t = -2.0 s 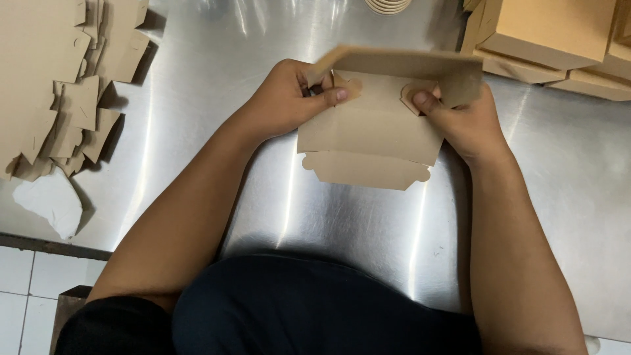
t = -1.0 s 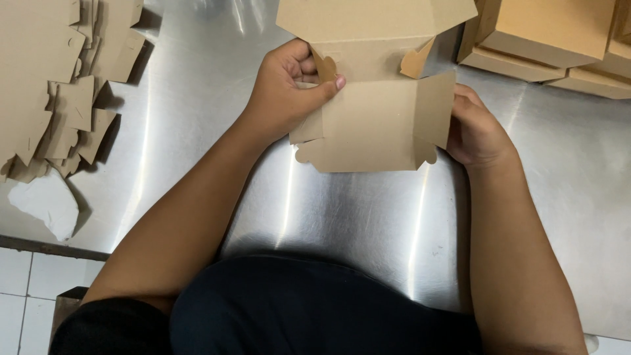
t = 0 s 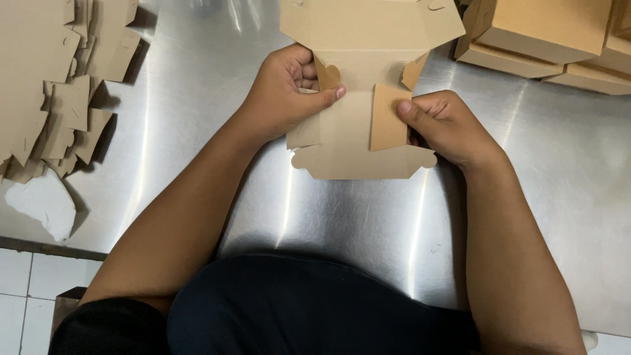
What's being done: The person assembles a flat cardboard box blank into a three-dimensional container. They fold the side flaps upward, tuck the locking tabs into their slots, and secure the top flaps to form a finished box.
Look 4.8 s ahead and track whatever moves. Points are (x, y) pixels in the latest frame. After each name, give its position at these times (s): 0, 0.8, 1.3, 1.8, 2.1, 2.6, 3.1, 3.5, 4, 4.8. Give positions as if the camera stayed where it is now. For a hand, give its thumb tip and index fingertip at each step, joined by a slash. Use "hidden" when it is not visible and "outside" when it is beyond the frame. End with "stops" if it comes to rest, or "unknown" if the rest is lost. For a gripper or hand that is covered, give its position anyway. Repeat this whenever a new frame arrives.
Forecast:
brown cardboard box blank: (368, 73) (366, 79) (362, 73) (379, 81) (390, 75) (386, 79) (378, 82) (381, 80) (382, 77) (365, 102)
left hand: (345, 91)/(340, 70) (344, 97)/(344, 74) (340, 89)/(338, 63) (347, 110)/(346, 88) (313, 52)/(330, 85) (349, 131)/(358, 117) (355, 107)/(336, 130) (348, 138)/(345, 127) (344, 115)/(349, 103) (299, 81)/(323, 93)
right hand: (397, 103)/(405, 137) (390, 107)/(402, 139) (384, 127)/(418, 147) (399, 96)/(391, 99) (410, 83)/(401, 86) (405, 87)/(397, 94) (395, 96)/(387, 98) (398, 94)/(393, 101) (398, 93)/(391, 97) (483, 73)/(487, 74)

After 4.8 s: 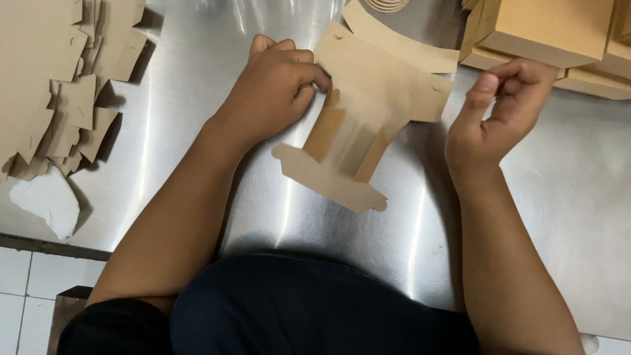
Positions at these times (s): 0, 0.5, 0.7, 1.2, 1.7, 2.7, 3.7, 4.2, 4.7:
brown cardboard box blank: (369, 104) (360, 104) (354, 109) (368, 122) (402, 153) (349, 158) (334, 153) (339, 154) (337, 160)
left hand: (304, 83)/(327, 94) (284, 57)/(305, 66) (273, 47)/(299, 55) (260, 28)/(283, 26) (283, 18)/(312, 35) (319, 48)/(332, 70) (323, 61)/(329, 39) (328, 69)/(330, 46) (335, 61)/(333, 63)
right hand: (486, 76)/(490, 77) (389, 156)/(373, 136) (372, 166)/(372, 162) (347, 179)/(358, 170) (357, 150)/(377, 163) (419, 83)/(441, 74) unknown

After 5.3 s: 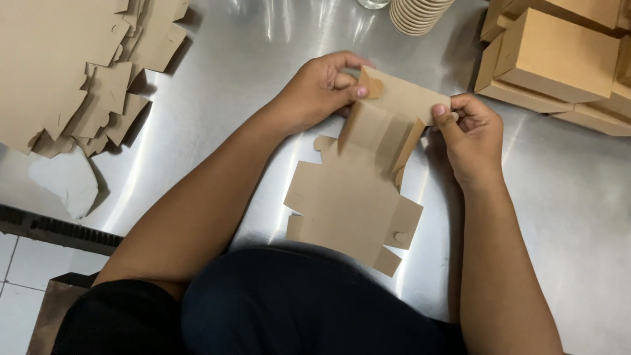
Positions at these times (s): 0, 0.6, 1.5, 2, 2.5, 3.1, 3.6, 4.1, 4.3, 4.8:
brown cardboard box blank: (360, 164) (373, 171) (372, 178) (378, 168) (385, 157) stops
left hand: (367, 89)/(369, 81) (374, 92)/(358, 110) (375, 100)/(368, 116) (381, 100)/(376, 79) (372, 96)/(373, 87) (361, 82)/(356, 75) (359, 80)/(355, 76) (358, 83)/(354, 78) (356, 84)/(354, 76) (367, 90)/(367, 87)
right hand: (436, 106)/(440, 117) (480, 108)/(463, 106) (435, 103)/(437, 123) (414, 132)/(432, 94) (447, 103)/(451, 102) (452, 101)/(467, 97) (450, 112)/(457, 85) (444, 105)/(454, 91) (444, 106)/(464, 83) (439, 104)/(448, 96)

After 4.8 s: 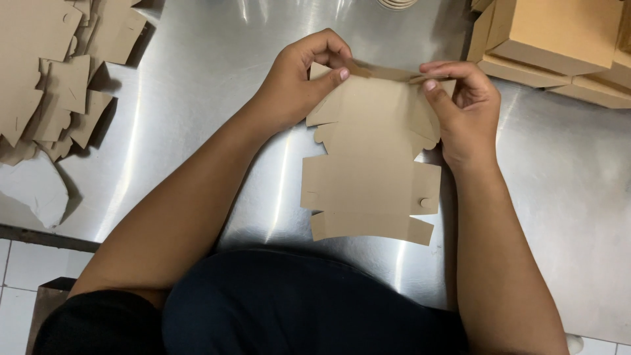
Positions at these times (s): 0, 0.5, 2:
brown cardboard box blank: (372, 145) (367, 146) (329, 147)
left hand: (347, 72)/(346, 69) (346, 95)/(351, 53) (339, 87)/(334, 83)
right hand: (426, 84)/(435, 75) (421, 113)/(413, 89) (390, 118)/(392, 120)

